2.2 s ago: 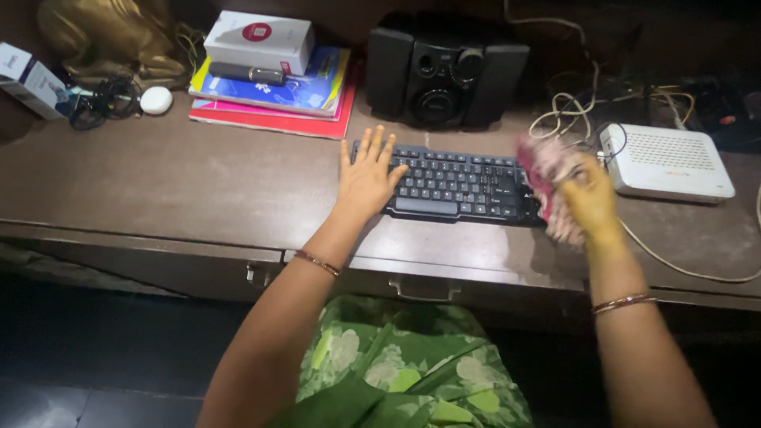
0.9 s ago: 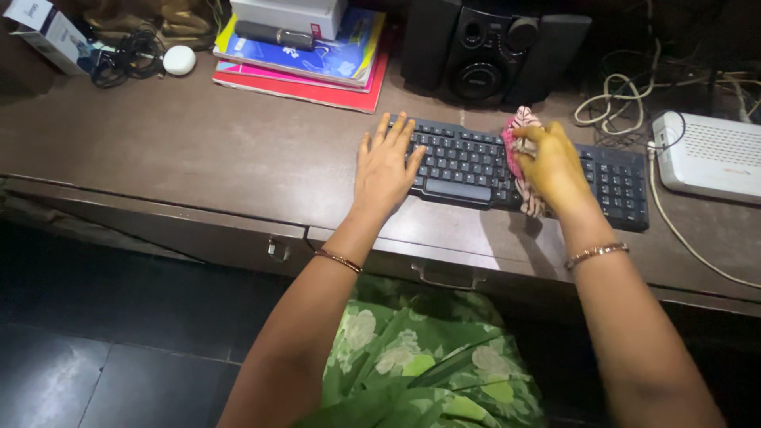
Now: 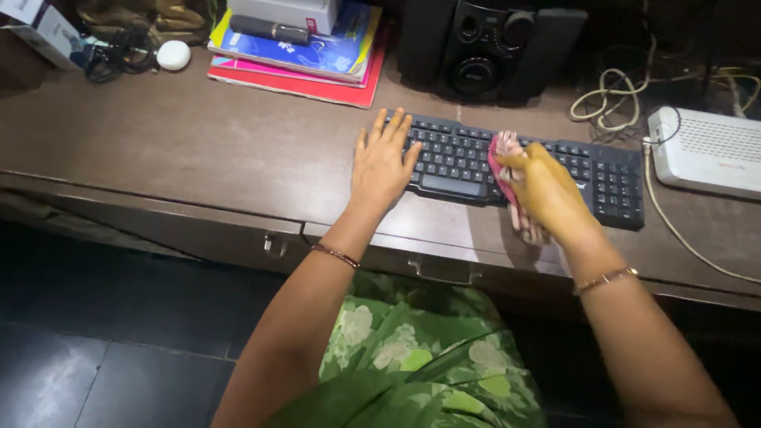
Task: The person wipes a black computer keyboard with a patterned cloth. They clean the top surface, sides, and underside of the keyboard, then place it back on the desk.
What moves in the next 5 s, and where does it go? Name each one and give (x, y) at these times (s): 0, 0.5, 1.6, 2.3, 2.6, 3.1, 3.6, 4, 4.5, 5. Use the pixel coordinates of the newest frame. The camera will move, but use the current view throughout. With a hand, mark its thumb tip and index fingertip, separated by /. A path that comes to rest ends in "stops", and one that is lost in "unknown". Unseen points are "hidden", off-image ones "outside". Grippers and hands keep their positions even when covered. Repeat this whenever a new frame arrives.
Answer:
pink patterned cloth: (512, 181) (477, 139) (464, 187) (479, 151) (598, 144) (610, 185) (629, 213) (615, 154) (613, 147) (592, 167)
left hand: (420, 145)/(408, 116) (417, 145)/(405, 116) (394, 126)/(399, 110) (408, 138)/(405, 116) stops
right hand: (507, 180)/(499, 159) (471, 138)/(469, 112) (479, 204)/(445, 194) (482, 161)/(454, 137) (613, 185)/(587, 146) (595, 197)/(570, 177) (644, 227)/(647, 204) (625, 164)/(633, 142) (636, 170)/(621, 147) (539, 165)/(521, 138)

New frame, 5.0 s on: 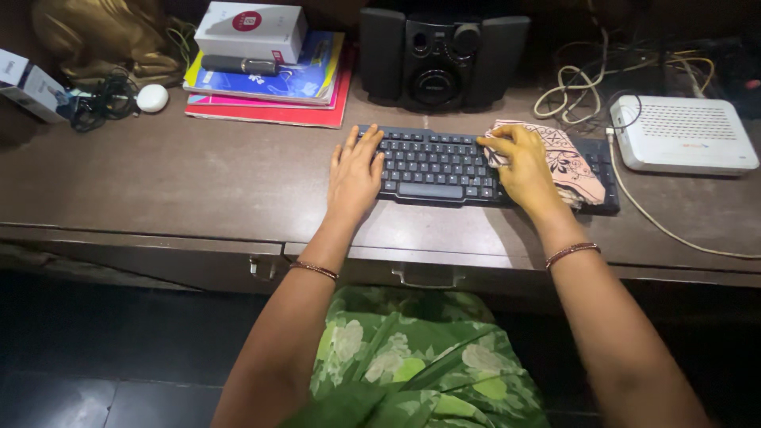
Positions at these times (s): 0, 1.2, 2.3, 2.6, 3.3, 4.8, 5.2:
pink patterned cloth: (555, 163) (444, 152) (437, 184) (517, 171) (423, 151) (571, 151) (445, 135)
left hand: (381, 156)/(379, 132) (376, 148)/(370, 120) (380, 154)/(372, 129) (386, 159)/(377, 123) (373, 160)/(370, 131) (378, 155)/(364, 128) (377, 154)/(364, 127)
right hand: (506, 166)/(485, 142) (407, 169)/(380, 131) (448, 213)/(416, 179) (517, 186)/(503, 156) (409, 182)/(394, 143) (590, 183)/(566, 139) (438, 164)/(410, 130)

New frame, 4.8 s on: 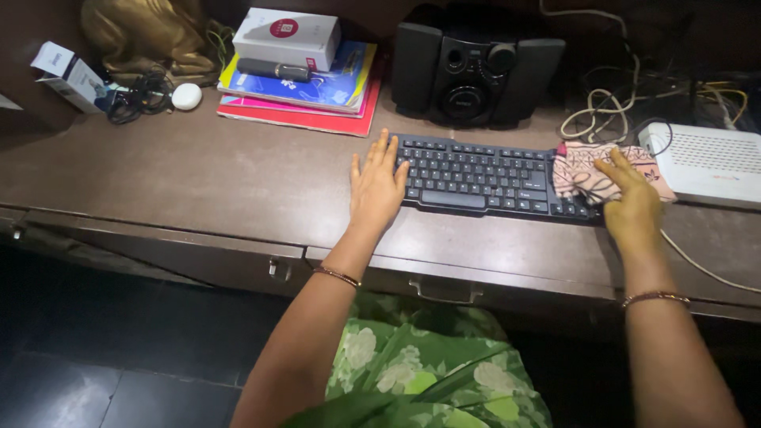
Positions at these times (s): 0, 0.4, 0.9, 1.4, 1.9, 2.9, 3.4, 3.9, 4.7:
black computer keyboard: (509, 180) (509, 180) (509, 180) (509, 180) (509, 180) (520, 176) (521, 170) (513, 169) (525, 170)
pink patterned cloth: (601, 172) (473, 150) (547, 156) (518, 157) (478, 204) (603, 202) (691, 201) (653, 195) (655, 159)
left hand: (406, 165)/(393, 139) (405, 165)/(393, 137) (403, 164)/(392, 138) (405, 164)/(394, 139) (404, 161)/(393, 139) (433, 207)/(456, 179) (427, 195)/(450, 176) (406, 150)/(384, 139) (409, 186)/(399, 158)
right hand: (619, 206)/(596, 160) (464, 178)/(439, 143) (578, 178)/(558, 144) (510, 176)/(494, 145) (499, 234)/(463, 203) (616, 237)/(595, 195) (689, 213)/(702, 198) (653, 208)/(659, 192) (655, 166)/(674, 142)

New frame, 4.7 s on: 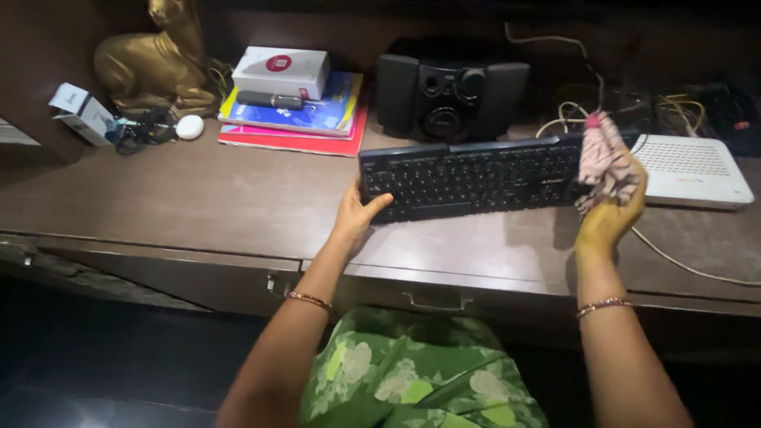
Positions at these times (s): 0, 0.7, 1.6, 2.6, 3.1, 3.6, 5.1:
pink patterned cloth: (606, 163) (510, 159) (497, 169) (390, 173) (592, 153) (435, 165) (442, 165)
left hand: (391, 197)/(381, 173) (384, 198)/(379, 177) (382, 198)/(378, 179) (372, 190)/(371, 170) (383, 194)/(378, 173) stops
right hand: (608, 169)/(620, 147) (522, 172)/(495, 139) (502, 170)/(486, 147) (397, 195)/(361, 171) (583, 172)/(594, 134) (434, 185)/(412, 166) (416, 181)/(424, 161)

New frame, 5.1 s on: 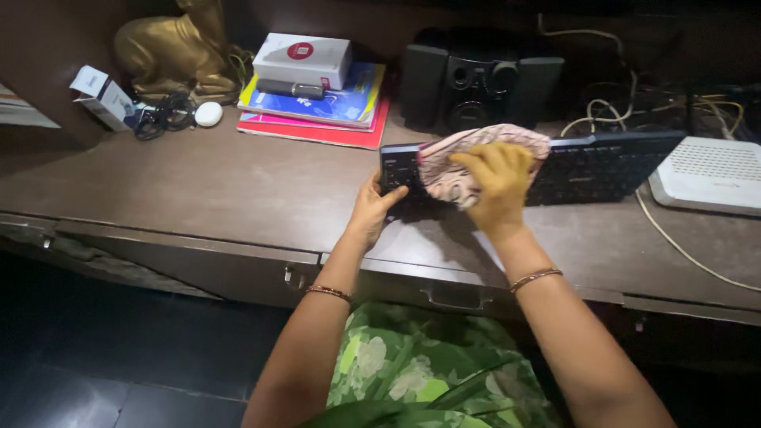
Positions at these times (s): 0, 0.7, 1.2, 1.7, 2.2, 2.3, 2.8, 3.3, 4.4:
black computer keyboard: (527, 171) (525, 176) (515, 166) (511, 188) (508, 181) (508, 182) (515, 198) (526, 186) (544, 167)
pink patterned cloth: (476, 163) (530, 175) (531, 175) (426, 212) (596, 200) (596, 196) (446, 202) (569, 194) (453, 145)
left hand: (406, 190)/(403, 170) (408, 188)/(405, 166) (407, 184)/(405, 165) (394, 172)/(392, 154) (395, 170)/(387, 144) (392, 171)/(385, 147) (391, 170)/(390, 148) (394, 162)/(395, 159) (396, 153)/(407, 130)
right hand: (447, 178)/(456, 157) (537, 182)/(533, 177) (522, 201)/(535, 181) (436, 239)/(417, 225) (603, 226)/(586, 216) (600, 224)/(587, 215) (427, 230)/(418, 222) (565, 212)/(556, 208) (435, 165)/(417, 153)

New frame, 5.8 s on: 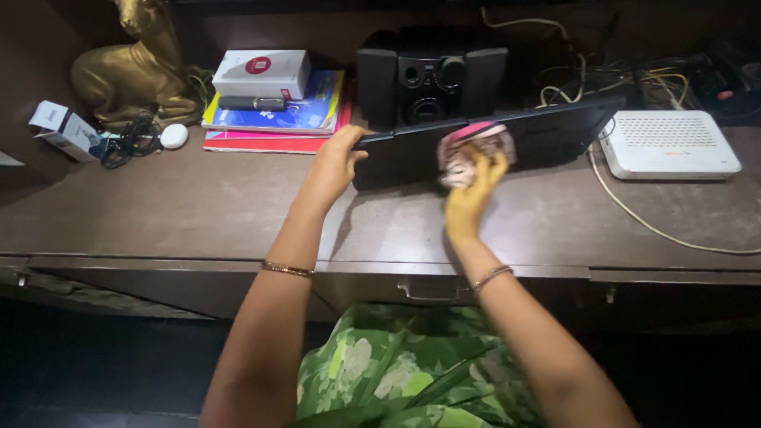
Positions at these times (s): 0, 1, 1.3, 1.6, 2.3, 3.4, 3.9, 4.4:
black computer keyboard: (487, 146) (482, 145) (497, 161) (487, 183) (458, 177) (456, 168) (462, 168) (463, 165)
pink patterned cloth: (474, 152) (587, 156) (641, 169) (619, 188) (563, 178) (559, 176) (568, 176) (562, 166)
left hand: (361, 154)/(366, 135) (363, 156)/(363, 136) (351, 181)/(364, 162) (348, 207)/(371, 182) (355, 212)/(355, 174) (357, 194)/(356, 159) (356, 193)/(356, 159) (358, 190)/(346, 157)
right hand: (460, 182)/(467, 148) (583, 173)/(573, 156) (664, 185)/(659, 152) (641, 203)/(635, 173) (578, 196)/(570, 167) (574, 208)/(566, 172) (579, 208)/(574, 173) (573, 195)/(569, 162)

